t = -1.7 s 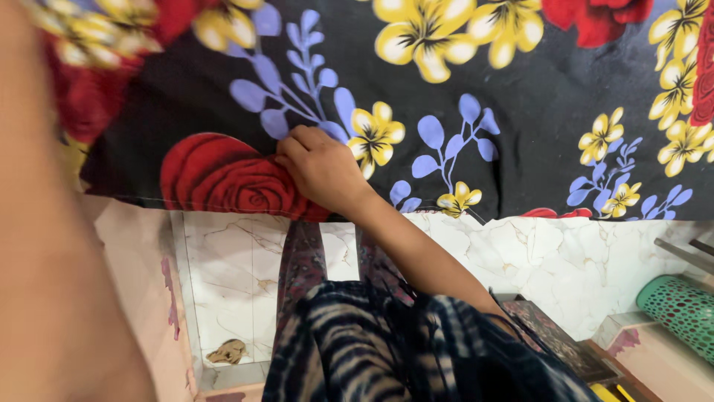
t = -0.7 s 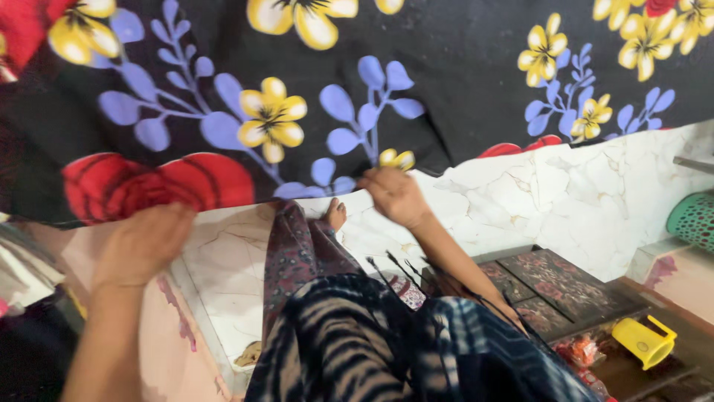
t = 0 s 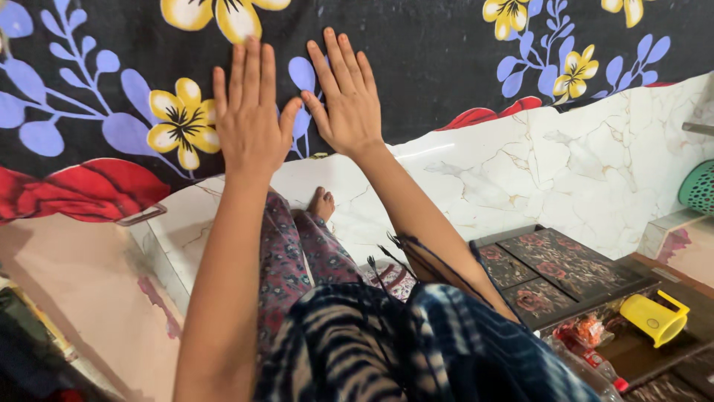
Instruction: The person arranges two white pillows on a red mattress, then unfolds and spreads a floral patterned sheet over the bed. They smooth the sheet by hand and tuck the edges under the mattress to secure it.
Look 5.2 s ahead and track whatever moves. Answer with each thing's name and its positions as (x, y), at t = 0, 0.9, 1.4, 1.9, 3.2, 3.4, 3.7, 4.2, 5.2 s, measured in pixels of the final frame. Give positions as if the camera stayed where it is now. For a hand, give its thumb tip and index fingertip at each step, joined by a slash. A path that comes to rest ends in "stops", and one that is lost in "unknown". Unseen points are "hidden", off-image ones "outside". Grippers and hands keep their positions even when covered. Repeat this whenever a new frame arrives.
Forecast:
floral bed sheet: (357, 73) (275, 65) (197, 15) outside outside outside (158, 22) (209, 43) (297, 80)
left hand: (300, 99)/(261, 42) (65, 121)/outside outside outside outside outside outside (153, 157)/(92, 115) (176, 208)/(179, 201)
right hand: (304, 89)/(312, 39) (308, 91)/(314, 41) (119, 34)/outside (120, 32)/outside (128, 32)/outside (125, 33)/outside (126, 31)/outside (134, 56)/outside (331, 183)/(326, 171)

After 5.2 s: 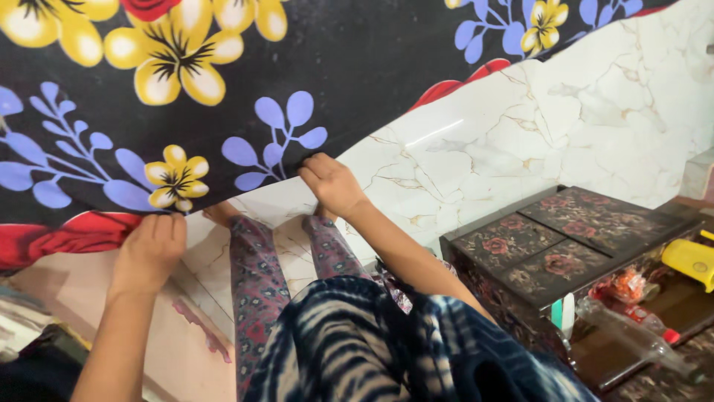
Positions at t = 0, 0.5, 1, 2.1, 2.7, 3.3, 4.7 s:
floral bed sheet: (257, 89) (259, 92) (269, 79) (348, 15) outside outside outside
left hand: (172, 230)/(173, 223) (191, 200)/(191, 206) (275, 181)/(264, 161) (328, 61)/(296, 17) (354, 49)/(320, 12) outside outside
right hand: (309, 181)/(302, 171) (392, 114)/(392, 107) (410, 99)/(415, 84) (466, 27)/outside (459, 37)/outside outside outside

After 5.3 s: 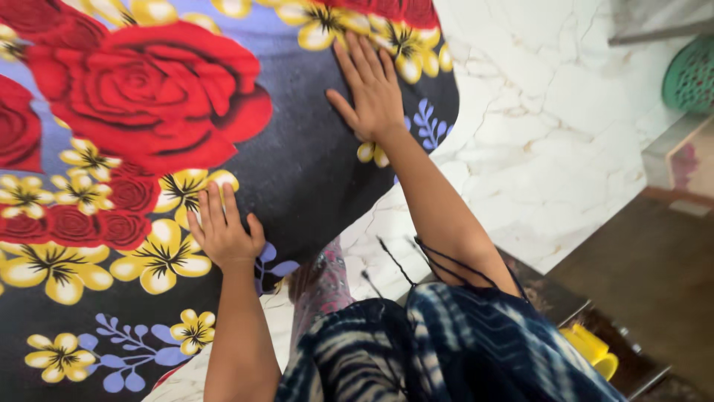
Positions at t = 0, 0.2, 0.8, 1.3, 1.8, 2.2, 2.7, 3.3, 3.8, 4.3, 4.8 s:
floral bed sheet: (190, 156) (166, 136) outside (34, 160) outside outside (30, 37) (3, 17) outside outside outside
left hand: (251, 213)/(226, 185) (254, 214)/(228, 184) (350, 162)/(312, 126) (500, 82)/(449, 32) outside outside outside outside outside outside outside
right hand: (326, 95)/(337, 44) (334, 110)/(341, 50) (443, 105)/(428, 51) (610, 4)/outside outside outside outside outside outside outside outside

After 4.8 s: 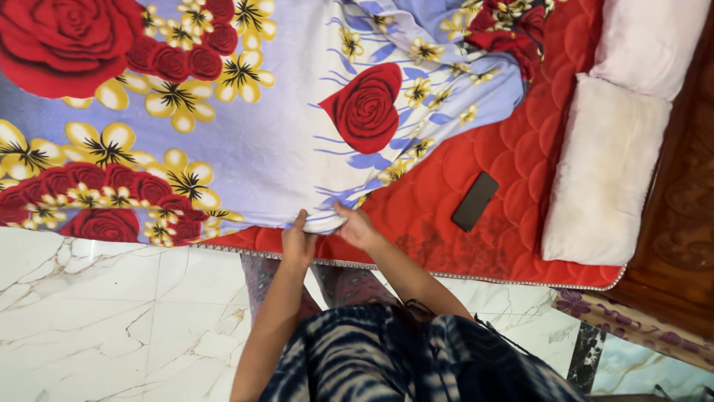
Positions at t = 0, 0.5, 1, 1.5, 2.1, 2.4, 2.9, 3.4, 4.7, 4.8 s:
floral bed sheet: (245, 112) (262, 132) (307, 151) (380, 149) (406, 151) (393, 154) (344, 161) (332, 124) (444, 138) (455, 141)
black smartphone: (474, 201) (474, 201) (474, 201) (474, 201) (471, 184) (478, 191) (524, 178) (314, 179) (284, 176) (284, 176)
left hand: (302, 213)/(306, 208) (311, 250)/(310, 248) (377, 266)/(366, 259) (457, 209)/(458, 195) (492, 268)/(500, 257) (492, 266)/(501, 255) (468, 272)/(469, 253) (360, 254)/(351, 242) (534, 204)/(530, 171) (532, 197)/(532, 170)
right hand: (339, 201)/(330, 202) (455, 175)/(447, 168) (457, 216)/(471, 208) (453, 249)/(451, 237) (460, 193)/(486, 186) (466, 200)/(497, 185) (510, 185)/(527, 158) (308, 193)/(318, 149) (509, 174)/(502, 173) (526, 177)/(519, 176)

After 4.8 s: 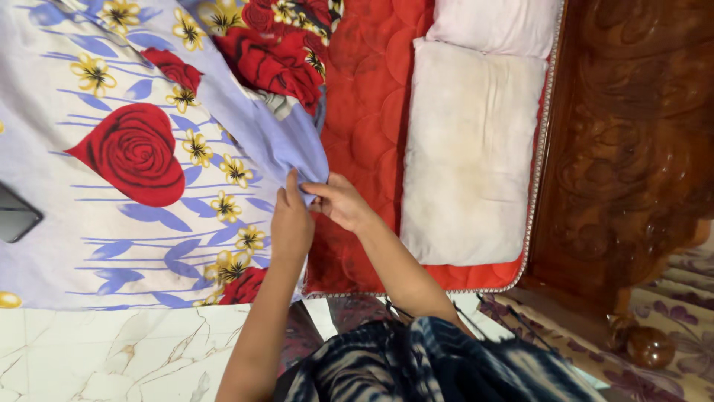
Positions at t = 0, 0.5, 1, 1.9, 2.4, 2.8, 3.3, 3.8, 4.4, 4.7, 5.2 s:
floral bed sheet: (145, 151) (159, 146) (181, 154) (181, 166) (219, 171) (235, 182) (222, 182) (285, 248) (350, 277) (397, 291) (492, 377)
left hand: (308, 208)/(294, 173) (301, 232)/(303, 215) (323, 235)/(298, 206) (297, 221)/(298, 203) (328, 225)/(286, 198) (351, 232)/(357, 202) (355, 287)/(372, 250) (420, 309)/(401, 266) (440, 334)/(449, 330) (502, 376)/(506, 361) outside
right hand: (313, 181)/(309, 180) (299, 150)/(284, 156) (349, 161)/(350, 160) (326, 144)/(310, 144) (380, 175)/(381, 180) (396, 159)/(386, 161) (382, 178)/(378, 187) (429, 310)/(425, 280) (457, 351)/(473, 294) (483, 294)/(472, 292) (574, 344)/(560, 357)

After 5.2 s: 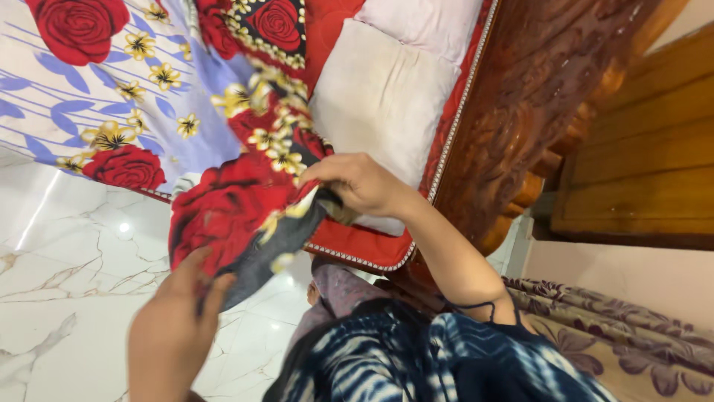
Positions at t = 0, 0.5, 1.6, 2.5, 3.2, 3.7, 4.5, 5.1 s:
floral bed sheet: (178, 106) (209, 142) (349, 150) (393, 69) (386, 34) (407, 39) (377, 33) (392, 6)
left hand: (235, 277)/(207, 243) (313, 250)/(317, 210) (435, 223)/(408, 206) (479, 117)/(463, 97) (426, 184)/(415, 176) (497, 52)/(468, 29) (514, 82)/(503, 80) (503, 24)/outside
right hand: (329, 186)/(301, 181) (330, 242)/(310, 206) (388, 194)/(383, 198) (496, 129)/(462, 97) (461, 10)/(461, 2) (487, 25)/(476, 24) outside outside

